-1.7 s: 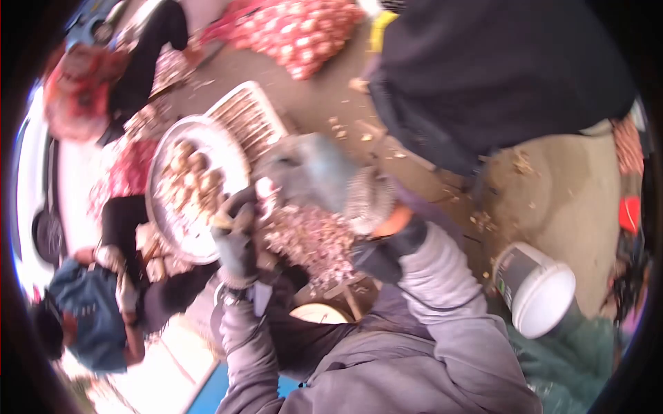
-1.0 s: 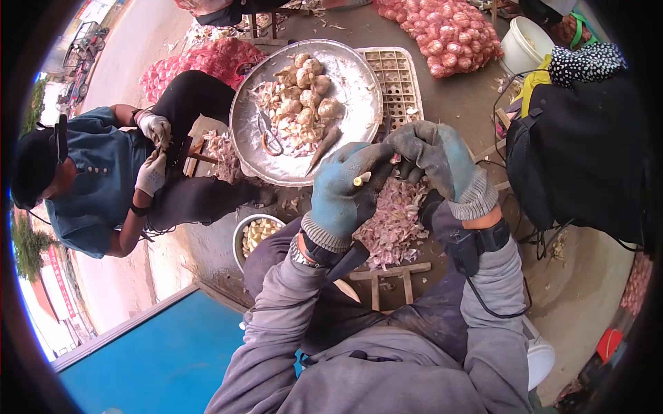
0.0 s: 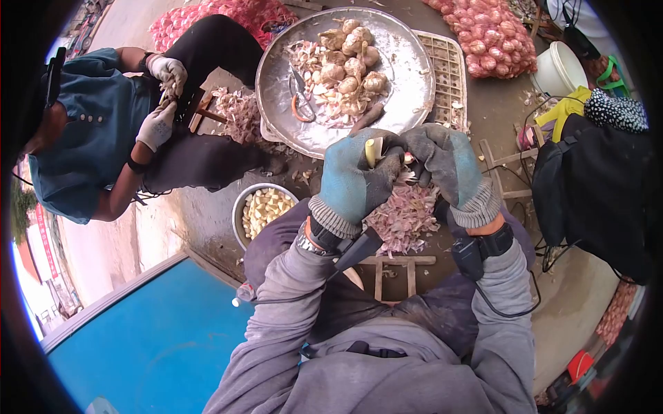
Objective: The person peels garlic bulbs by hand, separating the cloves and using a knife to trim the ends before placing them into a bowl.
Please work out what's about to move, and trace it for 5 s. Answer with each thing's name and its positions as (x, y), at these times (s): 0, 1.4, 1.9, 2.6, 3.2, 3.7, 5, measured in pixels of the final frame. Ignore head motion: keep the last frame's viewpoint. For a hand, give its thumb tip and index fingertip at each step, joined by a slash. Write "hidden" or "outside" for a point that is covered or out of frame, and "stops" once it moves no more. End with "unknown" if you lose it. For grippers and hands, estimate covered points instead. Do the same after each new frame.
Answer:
partly peeled garlic bulb with loose husk: (407, 162) (424, 169) (419, 171) (433, 188) (421, 192) (422, 192) (353, 145)
bunch of peeled garlic cloves: (373, 151) (386, 150) (375, 145) (388, 151) (378, 142) (383, 146) (270, 132)
left hand: (395, 153)/(398, 145) (420, 156)/(417, 146) (416, 153)/(412, 147) (429, 164)/(425, 152) (419, 155)/(428, 147) (420, 150)/(419, 144) (308, 120)/(316, 90)
right hand: (416, 140)/(407, 145) (436, 141)/(427, 129) (435, 144)/(423, 138) (442, 138)/(437, 134) (455, 152)/(454, 142) (433, 161)/(432, 141) (386, 155)/(379, 138)

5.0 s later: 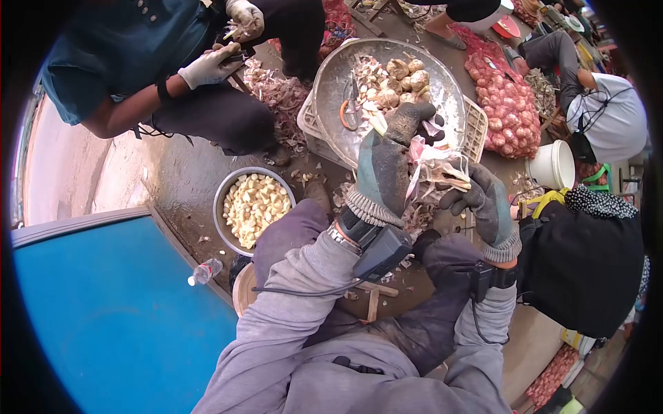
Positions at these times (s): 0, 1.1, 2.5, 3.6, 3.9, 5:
partly peeled garlic bulb with loose husk: (435, 168) (466, 217) hidden hidden hidden hidden
whole garlic bulb: (418, 121) (418, 121) (418, 121) (416, 120) (436, 126) (490, 201)
left hand: (425, 134)/(434, 115) (458, 138)/(470, 140) (482, 241)/(495, 222) (479, 238)/(481, 228) (463, 189)/(465, 175) (500, 222)/(503, 182)
right hand: (452, 185)/(441, 170) (471, 224)/(464, 207) (404, 158)/(401, 148) (417, 131)/(423, 110) (449, 119)/(441, 130) (508, 202)/(502, 201)

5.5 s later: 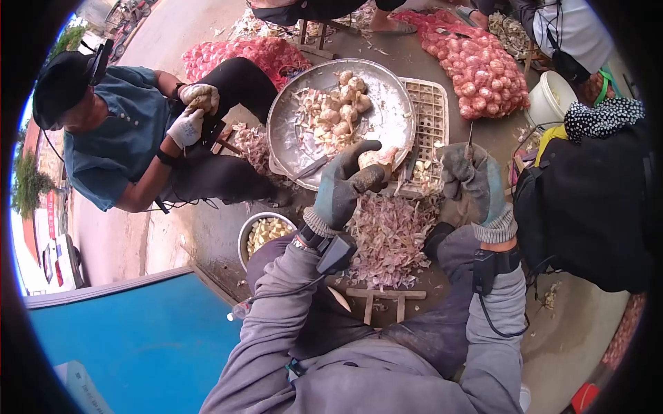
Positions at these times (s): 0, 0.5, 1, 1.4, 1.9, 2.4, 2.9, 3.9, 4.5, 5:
whole garlic bulb: (375, 160) (370, 164) (390, 172) (396, 178) (398, 192) (400, 194) (395, 194) (393, 177) (418, 191) (405, 180)
small paring knife: (469, 143) (405, 182) (411, 179) hidden hidden hidden hidden (429, 192) (435, 177) (425, 183)
left hand: (382, 172)/(381, 149) (353, 161)/(374, 145) (374, 168)/(395, 155) (380, 171)/(403, 162) (387, 181)/(409, 176) (388, 182)/(409, 178) (388, 184)/(408, 181) (371, 161)/(400, 157) (409, 186)/(422, 174) (395, 178)/(411, 162)
right hand: (448, 157)/(438, 158) (410, 187)/(400, 178) (431, 177)/(411, 180) (421, 180)/(409, 194) (407, 189)/(404, 202) (406, 203)/(409, 201) (402, 208)/(404, 202) (419, 209)/(422, 199) (431, 182)/(434, 177) (433, 190)/(428, 194)

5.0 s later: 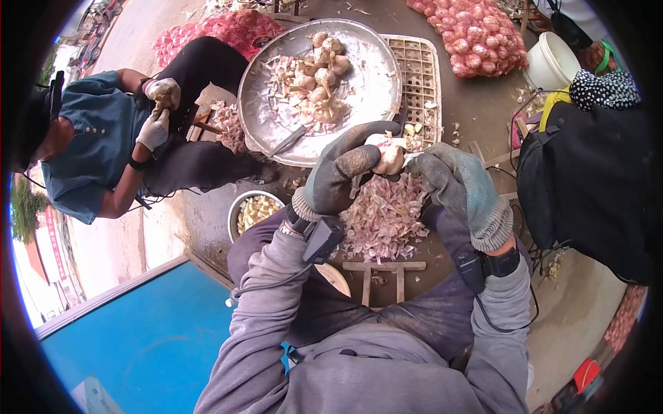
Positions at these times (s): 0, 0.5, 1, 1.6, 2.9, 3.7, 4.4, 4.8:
whole garlic bulb: (386, 154) (394, 166) (397, 166) (398, 175) (393, 153) (406, 174) (403, 168) (408, 165)
small paring knife: (413, 154) (418, 163) hidden hidden (448, 146) (436, 154) (422, 151) (443, 129)
left hand: (374, 151)/(394, 130) (382, 158)/(404, 147) (382, 159)/(408, 150) (385, 163)/(413, 158) (374, 145)/(400, 127) (395, 178)/(413, 145) (399, 172)/(407, 140) (415, 180)/(413, 133)
right hand: (424, 164)/(419, 167) (417, 171)/(411, 173) (420, 174)/(412, 178) (408, 181)/(406, 190) (434, 169)/(437, 153) (426, 164)/(417, 153) (416, 157)/(415, 146) (426, 148)/(423, 147)

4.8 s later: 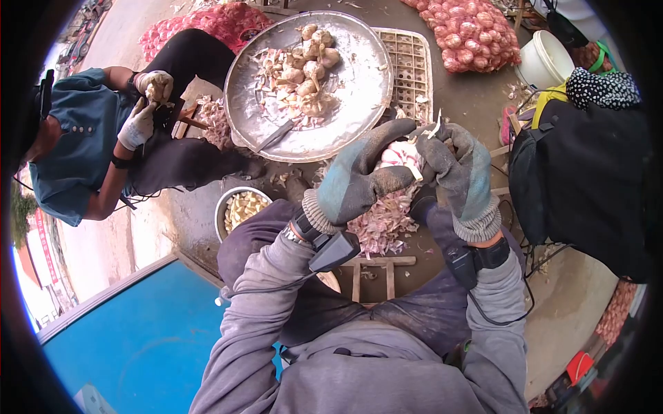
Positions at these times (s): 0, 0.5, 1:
whole garlic bulb: (401, 160) (405, 163) (389, 146)
small paring knife: (438, 124) (454, 115) hidden
left hand: (409, 176)/(406, 127) (409, 194)/(410, 129) (374, 143)/(391, 114)
right hand: (420, 143)/(416, 142) (438, 124)/(431, 134) (435, 133)/(413, 138)

